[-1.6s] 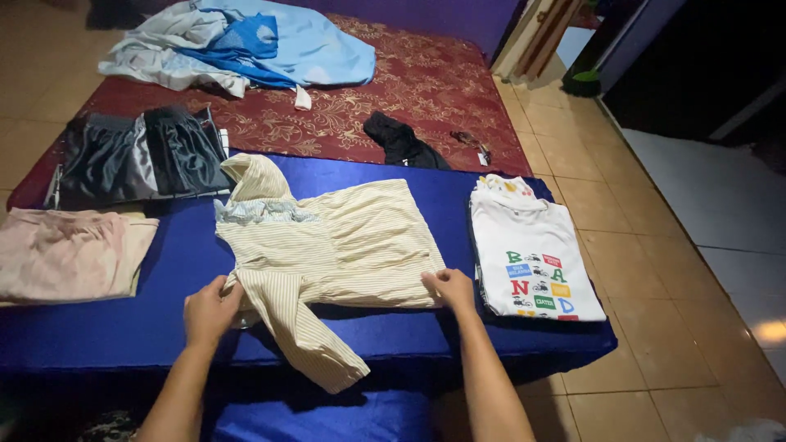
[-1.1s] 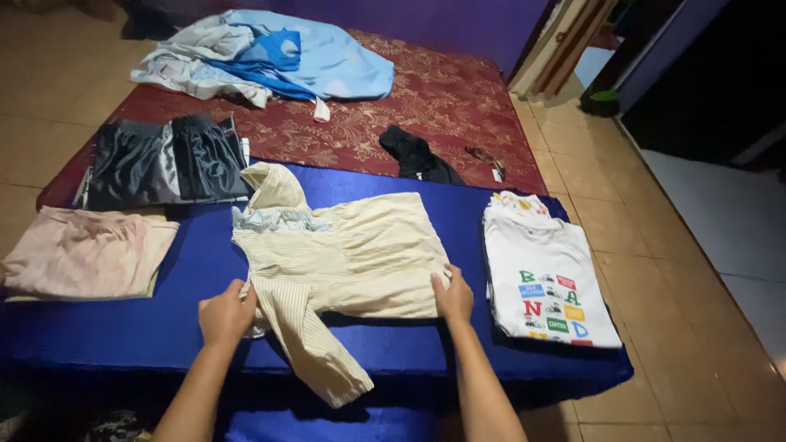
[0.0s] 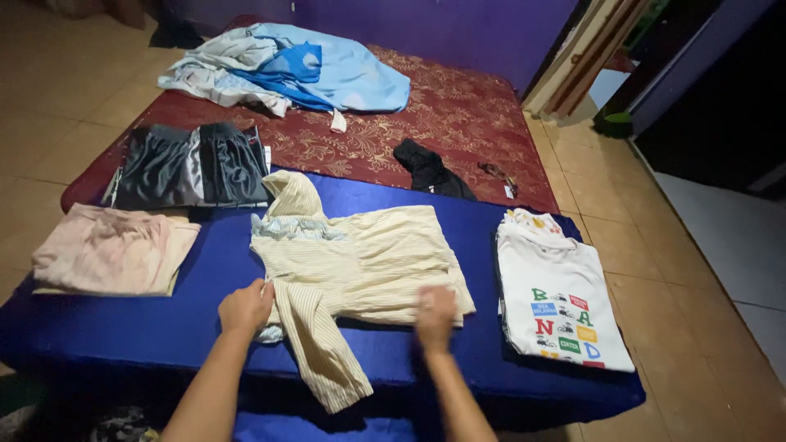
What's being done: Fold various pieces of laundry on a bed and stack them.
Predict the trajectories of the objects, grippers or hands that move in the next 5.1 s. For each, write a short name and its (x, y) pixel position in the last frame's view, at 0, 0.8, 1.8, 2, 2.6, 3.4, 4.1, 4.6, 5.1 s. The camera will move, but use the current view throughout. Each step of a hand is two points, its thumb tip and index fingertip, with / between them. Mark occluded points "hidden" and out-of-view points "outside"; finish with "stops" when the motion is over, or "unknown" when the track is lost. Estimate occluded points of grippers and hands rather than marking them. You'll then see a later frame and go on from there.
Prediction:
cream striped dress with blue ruffles: (350, 270) (357, 266) (354, 264) (353, 263) (357, 263) (364, 260) (363, 263) (353, 274) (358, 275)
left hand: (271, 285)/(261, 293) (274, 285)/(263, 290) (286, 292)/(268, 290) (289, 297)/(268, 291) (277, 305)/(279, 292) (300, 296)/(299, 279) (331, 279)/(308, 255) (260, 225)/(250, 224) (280, 226)/(282, 220)
right hand: (417, 298)/(419, 294) (341, 314)/(340, 290) (329, 198)/(332, 199) (329, 174)/(330, 168) (431, 288)/(434, 279) (426, 272)/(437, 261) (412, 268)/(430, 251) (426, 226)/(438, 215) (404, 224)/(387, 200)

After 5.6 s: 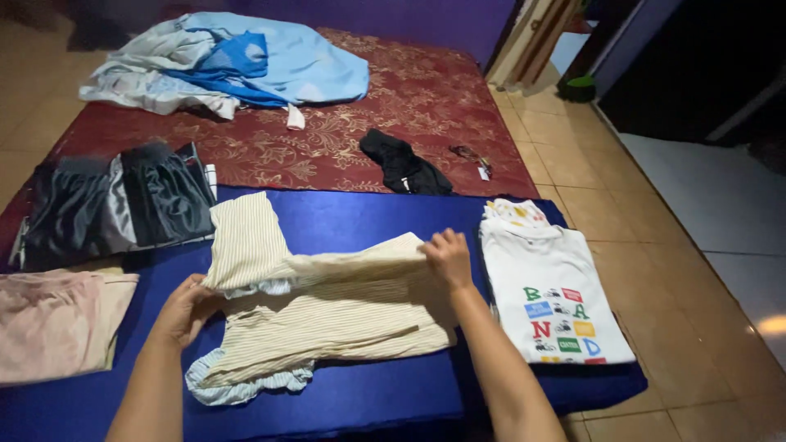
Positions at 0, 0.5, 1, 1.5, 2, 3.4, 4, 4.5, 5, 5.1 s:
left hand: (207, 287)/(211, 281) (223, 287)/(226, 277) (231, 290)/(232, 279) (233, 288)/(235, 275) (240, 288)/(235, 265) (368, 262)/(368, 259) (395, 263)/(393, 261) (377, 273)/(374, 268) stops
right hand: (425, 254)/(420, 253) (390, 271)/(384, 255) (347, 229)/(358, 228) (295, 241)/(287, 239) outside (423, 274)/(436, 278) (434, 271)/(440, 273) (428, 270)/(434, 263) (425, 270)/(431, 267) (417, 270)/(427, 265)

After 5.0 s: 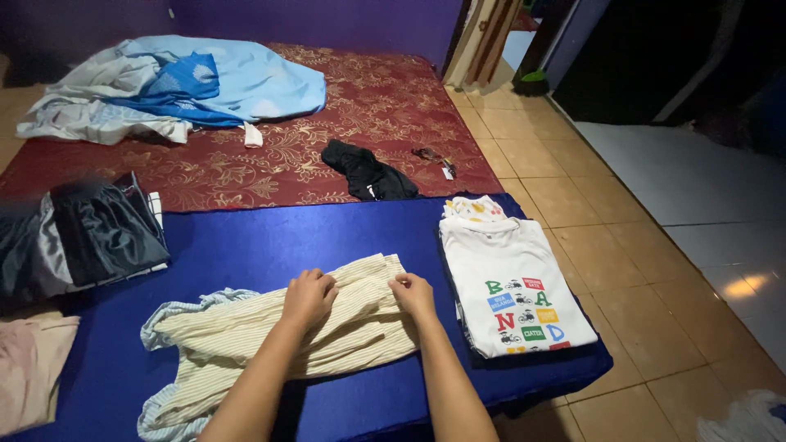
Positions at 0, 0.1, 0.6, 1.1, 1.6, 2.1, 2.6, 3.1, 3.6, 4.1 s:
cream striped dress with blue ruffles: (295, 334) (293, 335) (291, 334) (293, 333) (291, 332) (292, 334) (291, 332) (209, 348) (206, 349) (203, 352)
left hand: (337, 288)/(333, 284) (336, 291)/(332, 287) (326, 289)/(321, 283) (327, 278)/(323, 274) (304, 295)/(294, 270) (229, 319)/(199, 299) (340, 305)/(326, 285) (210, 311)/(244, 289) (109, 353)/(157, 330) (283, 280)/(271, 272)
right hand: (390, 280)/(397, 276) (383, 281)/(393, 275) (385, 287)/(387, 261) (384, 266)/(390, 268) (307, 294)/(314, 275) (374, 289)/(410, 275) (380, 284)/(381, 285) (225, 325)/(224, 290) (204, 374)/(205, 336) (269, 403)/(267, 375)

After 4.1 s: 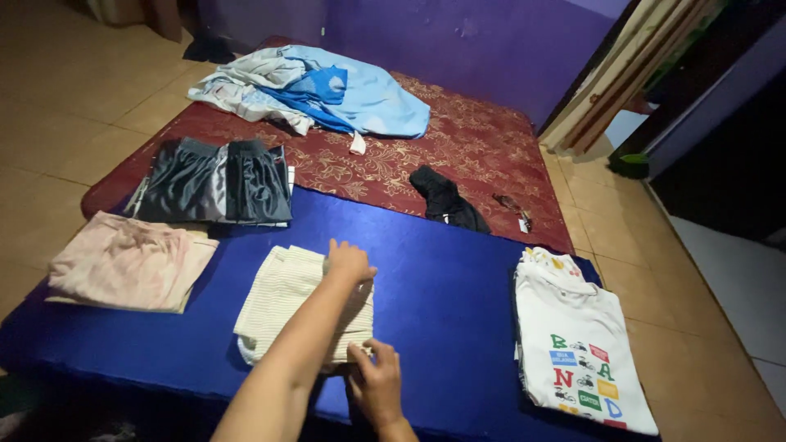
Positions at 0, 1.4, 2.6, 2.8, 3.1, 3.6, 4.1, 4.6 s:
cream striped dress with blue ruffles: (305, 307) (322, 311) (347, 309) (343, 306) (340, 312) stops
folded pink and yellow shorts: (130, 263) (130, 263) (130, 263) (130, 263) (130, 263) (165, 268) (236, 339) (349, 316)
left hand: (373, 270)/(364, 260) (315, 305)/(297, 276) (336, 330)/(333, 293) (327, 323)/(323, 295) (147, 291)/(135, 308) (171, 280)/(171, 279) (169, 360)/(185, 349) (308, 311)/(292, 302)
right hand: (346, 370)/(353, 345) (349, 302)/(349, 296) (335, 318)/(343, 292) (337, 318)/(348, 292) (338, 320)/(349, 293) (331, 321)/(343, 300) (268, 338)/(268, 314) (385, 312)/(383, 314)

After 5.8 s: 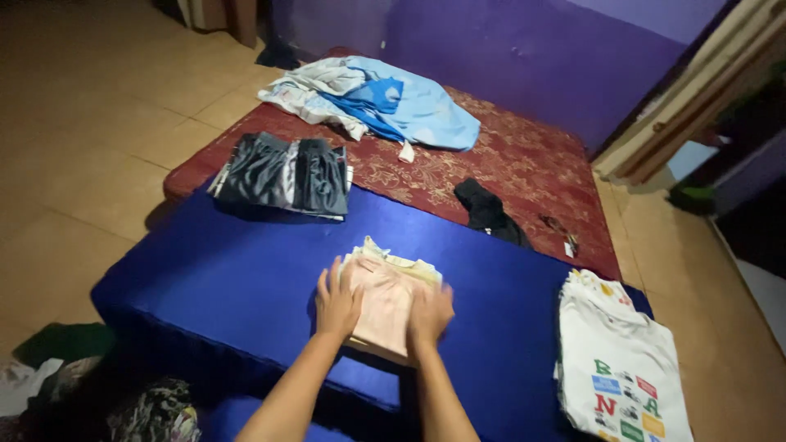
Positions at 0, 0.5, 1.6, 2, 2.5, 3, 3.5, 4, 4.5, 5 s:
cream striped dress with blue ruffles: (393, 260) (342, 247) (271, 192) (232, 235) stops
folded pink and yellow shorts: (384, 307) (337, 299) (250, 224) (241, 210) (238, 197) stops
black garment with beige pattern: hidden hidden outside outside outside outside outside outside (8, 390) outside
left hand: (365, 293)/(358, 269) (312, 272)/(304, 276) (251, 251)/(236, 230) (216, 253)/(206, 228) (63, 386)/(36, 389) (69, 413)/(50, 412) (85, 435)/(81, 434) outside outside outside
right hand: (412, 292)/(428, 284) (368, 282)/(363, 281) (267, 263)/(272, 237) (234, 249)/(237, 226) (117, 326)/(100, 303) (166, 406)/(166, 397) (108, 343)/(101, 343) (78, 345)/(76, 332) (46, 307)/(63, 284) (4, 221)/(8, 218)

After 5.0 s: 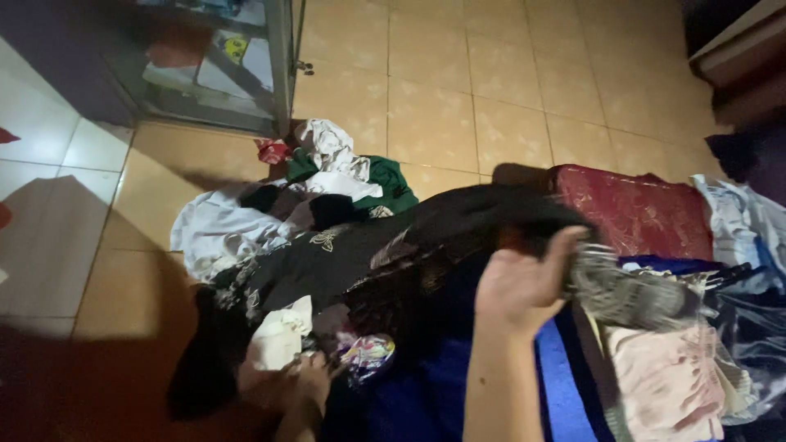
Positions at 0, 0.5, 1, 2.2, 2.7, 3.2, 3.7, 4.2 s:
black garment with beige pattern: (368, 252) (338, 266) outside stops
bunch of polka-dot and cream clothes: (292, 350) (333, 333) (399, 251) (601, 293) (562, 283) (452, 320) outside (530, 421)
colorful rainbow-print garment: (366, 356) (366, 356) (366, 356) (343, 352) (352, 303) (502, 172) outside (702, 415)
left hand: (322, 373)/(328, 357) (351, 301)/(357, 293) (418, 235)/(431, 208) (336, 370)/(335, 337) (337, 281)/(336, 284) (432, 123)/(477, 125) outside (649, 330)/(634, 317)
right hand: (563, 230)/(558, 219) (430, 272)/(435, 270) (399, 296)/(452, 242) (681, 340)/(657, 292) (589, 291)/(579, 273) (457, 358)/(479, 311) outside outside

